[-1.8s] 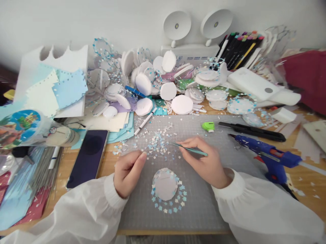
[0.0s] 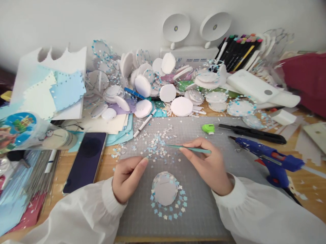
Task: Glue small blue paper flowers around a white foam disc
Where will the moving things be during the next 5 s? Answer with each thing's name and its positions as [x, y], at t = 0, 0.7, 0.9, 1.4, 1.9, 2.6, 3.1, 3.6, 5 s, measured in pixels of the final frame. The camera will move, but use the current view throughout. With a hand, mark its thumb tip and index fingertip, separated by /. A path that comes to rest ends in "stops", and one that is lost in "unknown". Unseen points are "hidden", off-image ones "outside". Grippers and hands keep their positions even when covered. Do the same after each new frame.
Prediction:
teal tweezers: [191, 148] [185, 155] [183, 158] [185, 161] [178, 173] [179, 172] [184, 159] stops
small blue paper flower: hidden [159, 157] [158, 161] [155, 165] [152, 168] [152, 168] [155, 167] [159, 165] [158, 163]
left hand: [144, 159]/[132, 180] [157, 167]/[156, 159] [156, 166]/[158, 159] [144, 155]/[149, 159] [136, 151]/[144, 158] [139, 153]/[147, 160] [144, 157]/[149, 160] [155, 171]/[158, 166] [152, 165]/[156, 164]
right hand: [182, 148]/[184, 149] [180, 156]/[182, 156] [177, 159]/[181, 159] [176, 163]/[178, 163] [169, 172]/[170, 174] [171, 172]/[171, 174] [178, 163]/[182, 163] [180, 164]/[186, 163] [181, 162]/[185, 161]

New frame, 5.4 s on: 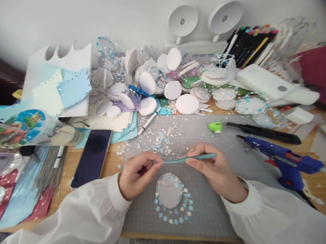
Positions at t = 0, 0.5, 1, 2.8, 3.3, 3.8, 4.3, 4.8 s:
teal tweezers: [191, 159] [225, 169] outside [151, 184] [153, 183] stops
blue hot glue gun: [281, 156] [281, 156] [281, 156] hidden [217, 141] [212, 148] stops
small blue paper flower: [164, 163] [187, 158] hidden [161, 155] [165, 156] [170, 161] stops
left hand: [159, 164]/[162, 162] [152, 164]/[161, 167] outside [165, 165]/[156, 185] [167, 168]/[157, 188] [167, 174]/[148, 183] stops
right hand: [187, 160]/[192, 160] [214, 167]/[219, 170] unknown

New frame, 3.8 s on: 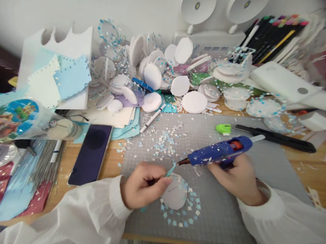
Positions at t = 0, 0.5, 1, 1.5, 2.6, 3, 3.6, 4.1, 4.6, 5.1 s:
teal tweezers: [159, 185] [158, 186] [158, 186] [159, 187] [154, 193] [153, 193] [161, 199] [216, 155] [212, 171] [208, 173]
blue hot glue gun: [220, 152] [220, 152] [219, 152] [219, 153] [267, 163] [295, 170] stops
white foam disc with flower-trimmed wire loops: [175, 192] [175, 192] [175, 192] [175, 192] [175, 192] [175, 192] [175, 192] [175, 192] [173, 207] [173, 207]
small blue paper flower: [175, 164] [174, 165] [174, 165] [174, 166] hidden hidden hidden [184, 165] [189, 196] [188, 198]
left hand: [171, 178]/[150, 187] [169, 180]/[149, 187] [169, 179]/[148, 187] [170, 179]/[149, 187] [166, 169]/[161, 189] [162, 164]/[166, 182] [160, 163]/[148, 186] [168, 195]/[155, 200] [175, 199]/[158, 207] [177, 200]/[159, 206]

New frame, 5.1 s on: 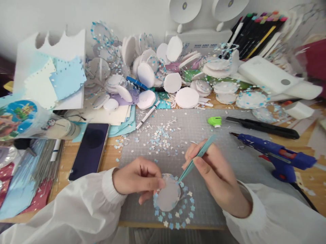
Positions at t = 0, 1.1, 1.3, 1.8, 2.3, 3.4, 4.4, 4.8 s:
teal tweezers: [197, 159] [190, 158] [189, 158] [188, 159] [202, 142] [213, 138] [214, 142] [204, 152]
white foam disc with flower-trimmed wire loops: [168, 193] [169, 191] [168, 191] [169, 191] [169, 190] [174, 177] stops
left hand: [170, 184]/[154, 193] [171, 184]/[156, 194] [171, 185]/[156, 195] [170, 186]/[156, 196] [170, 186]/[155, 195] [169, 173]/[151, 184] [154, 150]/[154, 172] [163, 157]/[165, 161]
right hand: [196, 156]/[192, 158] [189, 152]/[186, 155] [187, 152]/[185, 156] [187, 153]/[184, 157] [200, 142]/[199, 140] [200, 137]/[205, 140] [198, 141]/[204, 144] [196, 153]/[203, 153]

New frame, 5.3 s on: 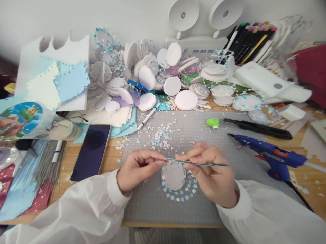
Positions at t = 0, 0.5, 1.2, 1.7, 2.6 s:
teal tweezers: [198, 163] [195, 166] [192, 154] [189, 155] [190, 157]
small white paper flower: [166, 159] [164, 159] [167, 164] [166, 166] [165, 167]
left hand: [166, 162]/[166, 162] [164, 158]/[164, 164] [166, 165]/[167, 171] [166, 167]/[167, 171] [166, 170]/[167, 172]
right hand: [185, 163]/[193, 166] [183, 167]/[191, 169] [188, 154]/[193, 152] [186, 155]/[190, 154] [186, 160]/[191, 156]

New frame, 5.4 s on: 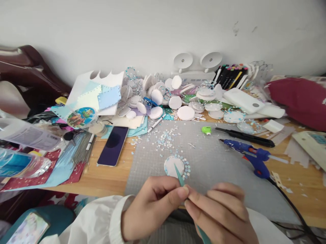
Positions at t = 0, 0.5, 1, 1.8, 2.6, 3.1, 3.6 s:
teal tweezers: [191, 202] [170, 191] [154, 157] [157, 158] stops
blue hot glue gun: [249, 151] [249, 151] [248, 152] hidden [199, 140] stops
left hand: [191, 189]/[173, 211] [175, 181]/[173, 205] [165, 146]/[156, 159] [167, 149]/[158, 164] [168, 150]/[158, 166] stops
right hand: [193, 202]/[187, 210] [214, 190]/[211, 184] [245, 164]/[254, 165] unknown

